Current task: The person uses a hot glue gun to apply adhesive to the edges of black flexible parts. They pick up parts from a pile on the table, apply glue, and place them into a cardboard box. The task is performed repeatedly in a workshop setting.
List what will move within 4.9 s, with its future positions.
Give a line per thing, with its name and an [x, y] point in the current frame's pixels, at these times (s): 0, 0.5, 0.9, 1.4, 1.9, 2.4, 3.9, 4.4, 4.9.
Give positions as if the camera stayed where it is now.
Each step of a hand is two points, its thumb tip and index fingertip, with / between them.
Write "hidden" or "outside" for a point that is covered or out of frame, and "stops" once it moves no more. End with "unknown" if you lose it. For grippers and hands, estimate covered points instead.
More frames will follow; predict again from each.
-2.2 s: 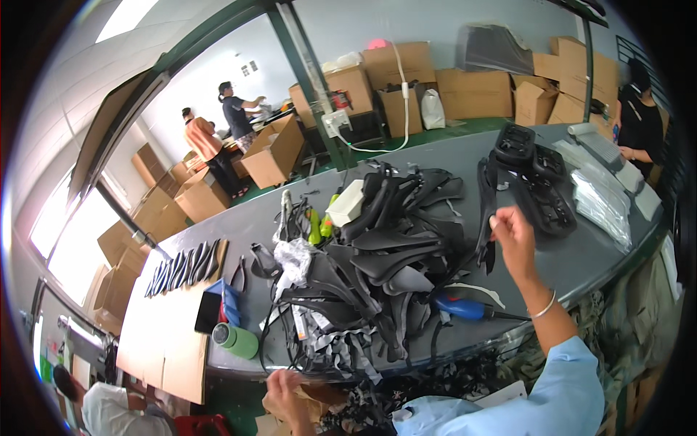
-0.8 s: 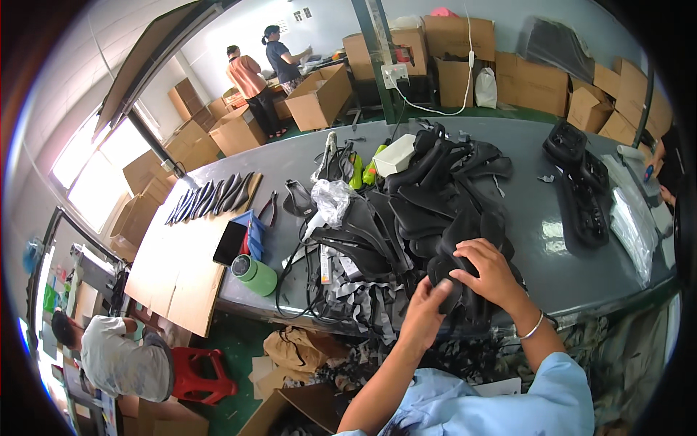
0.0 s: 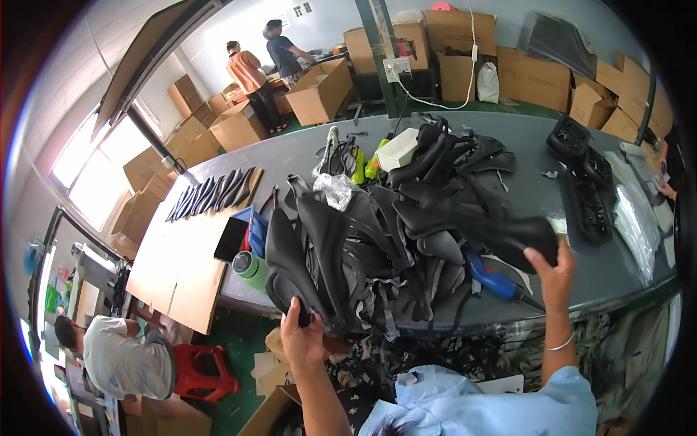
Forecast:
blue handheld power tool: [495, 282] [495, 282] [495, 282] [495, 282] [495, 282] [488, 272] [362, 323] [331, 348] [328, 359]
black forked saddle pad: [290, 272] [315, 299] [308, 310] [313, 338] [304, 360] [314, 361] [331, 375] [341, 380] [347, 395]
black forked saddle pad: [326, 249] [358, 276] [340, 279] [367, 244] [402, 212] [393, 214] stops
black forked saddle pad: [490, 230] [374, 235] [374, 235] [374, 235] hidden hidden hidden hidden hidden
left hand: [293, 301]/[295, 298] [326, 325]/[325, 318] [332, 334]/[325, 323] [298, 365]/[296, 352] [273, 391]/[277, 384] [280, 389]/[288, 382] [319, 385]/[315, 372] [335, 376]/[322, 372] [334, 367]/[324, 367]
right hand: [531, 253]/[538, 235] [395, 339]/[385, 311] [387, 329]/[374, 320] [439, 232]/[438, 226] [462, 216]/[474, 196] [491, 291]/[503, 274] [374, 358]/[385, 335] [352, 379]/[361, 356] [364, 377]/[360, 358]

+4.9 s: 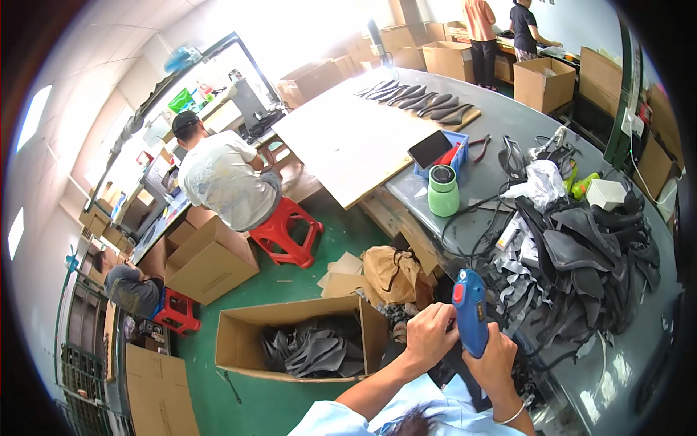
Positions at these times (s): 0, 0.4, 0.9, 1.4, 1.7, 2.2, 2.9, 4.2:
blue handheld power tool: [470, 314] [462, 319] [484, 311] [579, 324] [613, 358] [600, 362] stops
black forked saddle pad: [444, 354] [440, 359] [462, 368] [450, 337] [454, 339] [475, 380] [428, 356] [435, 390]
left hand: [457, 323]/[452, 316] [449, 325]/[444, 321] [458, 338]/[453, 331] [417, 318]/[416, 310] [427, 314]/[428, 307] [482, 354]/[482, 347] [472, 339]/[476, 323] [478, 346]/[478, 335]
right hand: [467, 350]/[483, 333] [461, 353]/[478, 337] [467, 349]/[486, 331] [545, 347]/[560, 344] [598, 361]/[610, 364] [525, 353]/[535, 333] [479, 339]/[486, 332] [488, 345]/[495, 344]

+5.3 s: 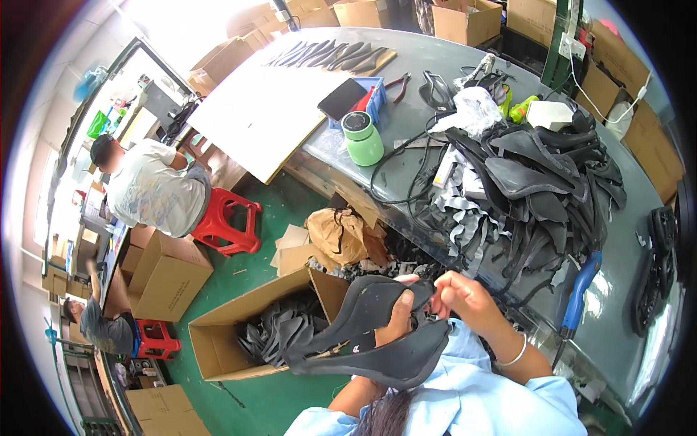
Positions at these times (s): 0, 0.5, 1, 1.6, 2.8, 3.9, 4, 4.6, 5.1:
blue handheld power tool: [580, 292] [580, 292] [596, 264] [560, 274] [406, 320] [466, 221] [459, 224] [409, 311] [421, 308]
black forked saddle pad: [370, 332] [433, 314] [407, 292] [401, 277] [371, 261] [394, 298] [382, 307] [317, 328] [298, 321]
left hand: [407, 293]/[411, 279] [362, 303]/[360, 264] [373, 282]/[376, 271] [360, 265]/[368, 250] [353, 305]/[350, 276] [417, 303]/[430, 287] [400, 291]/[416, 269] [316, 310]/[326, 270] [321, 296]/[343, 267]
right hand: [441, 295]/[435, 299] [456, 306]/[453, 268] [564, 272]/[579, 262] [527, 319]/[536, 305] [414, 354]/[438, 340] [442, 289]/[452, 263] [436, 292]/[449, 267] [408, 353]/[442, 333] [417, 348]/[447, 327]

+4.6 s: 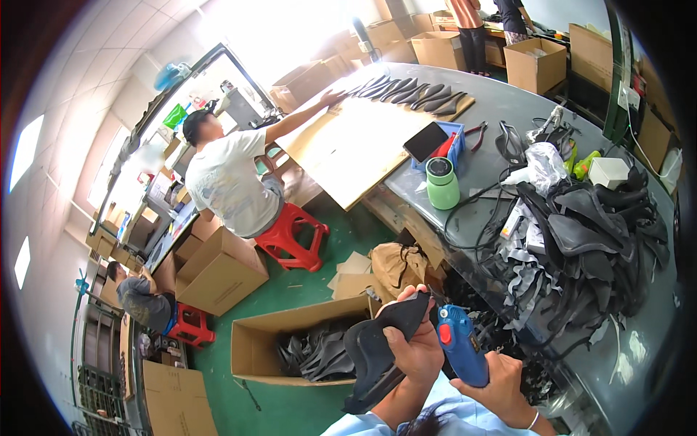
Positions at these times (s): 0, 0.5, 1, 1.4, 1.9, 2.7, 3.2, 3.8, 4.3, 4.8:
blue handheld power tool: [462, 346] [473, 344] [470, 351] [471, 351] [467, 356] [460, 361] [459, 358] [463, 337] [470, 342] [466, 348]
black forked saddle pad: [379, 347] [364, 337] [359, 333] [364, 336] [362, 351] [378, 296] [398, 327] [413, 323] [385, 341] [379, 348]
left hand: [383, 331]/[398, 297] [391, 319]/[414, 297] [398, 315]/[410, 297] [415, 329]/[415, 309] [415, 327]/[405, 305] [428, 335]/[439, 316] [449, 323]/[452, 307] [421, 319]/[438, 287] [408, 305]/[402, 285] [426, 318]/[427, 303]
right hand: [450, 385]/[485, 372] [460, 382]/[490, 367] [474, 379]/[495, 370] [474, 379]/[494, 370] [466, 386]/[489, 375] [468, 387]/[489, 378] [454, 396]/[480, 382] [460, 379]/[476, 360] [463, 378]/[494, 366] [468, 377]/[494, 369]

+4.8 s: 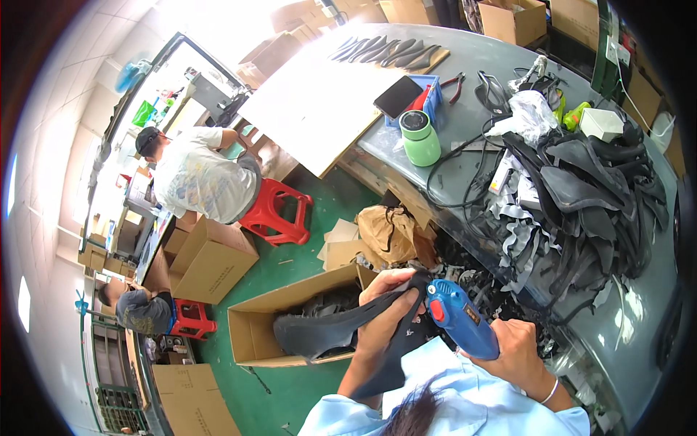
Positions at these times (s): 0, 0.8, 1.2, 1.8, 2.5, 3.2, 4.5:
blue handheld power tool: [462, 319] [460, 336] [452, 341] [457, 326] [456, 325] [450, 335] [466, 313]
black forked saddle pad: [365, 329] [335, 296] [349, 300] [383, 301] [391, 318] [406, 322] [366, 301]
left hand: [414, 292]/[414, 274] [416, 314]/[426, 298] [428, 317]/[441, 300] [372, 287]/[359, 265] [399, 302]/[390, 279] [416, 321]/[428, 295] [382, 307]/[385, 280]
right hand: [467, 351]/[494, 342] [476, 361]/[497, 352] [466, 366]/[488, 357] [467, 356]/[486, 347] [466, 354]/[488, 347] [462, 363]/[485, 354] [469, 346]/[490, 337]

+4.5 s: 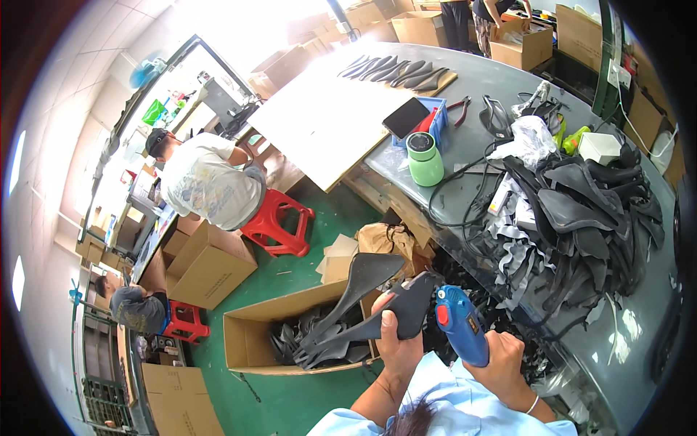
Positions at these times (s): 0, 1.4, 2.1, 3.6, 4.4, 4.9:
blue handheld power tool: [462, 326] [486, 322] [492, 326] [511, 299] [457, 335] [475, 317]
black forked saddle pad: [368, 308] [307, 336] [327, 337] stops
black forked saddle pad: [578, 199] [578, 199] [578, 199] [464, 303] [428, 283] [445, 309]
left hand: [383, 315]/[387, 291] [314, 332]/[320, 329] [489, 237]/[491, 240] [439, 294]/[443, 279] [418, 321]/[420, 289] [440, 322]/[440, 301]
right hand: [464, 358]/[485, 350] [476, 353]/[497, 345] [478, 355]/[502, 351] [490, 336]/[514, 326] [453, 368]/[482, 359] [465, 356]/[498, 342]

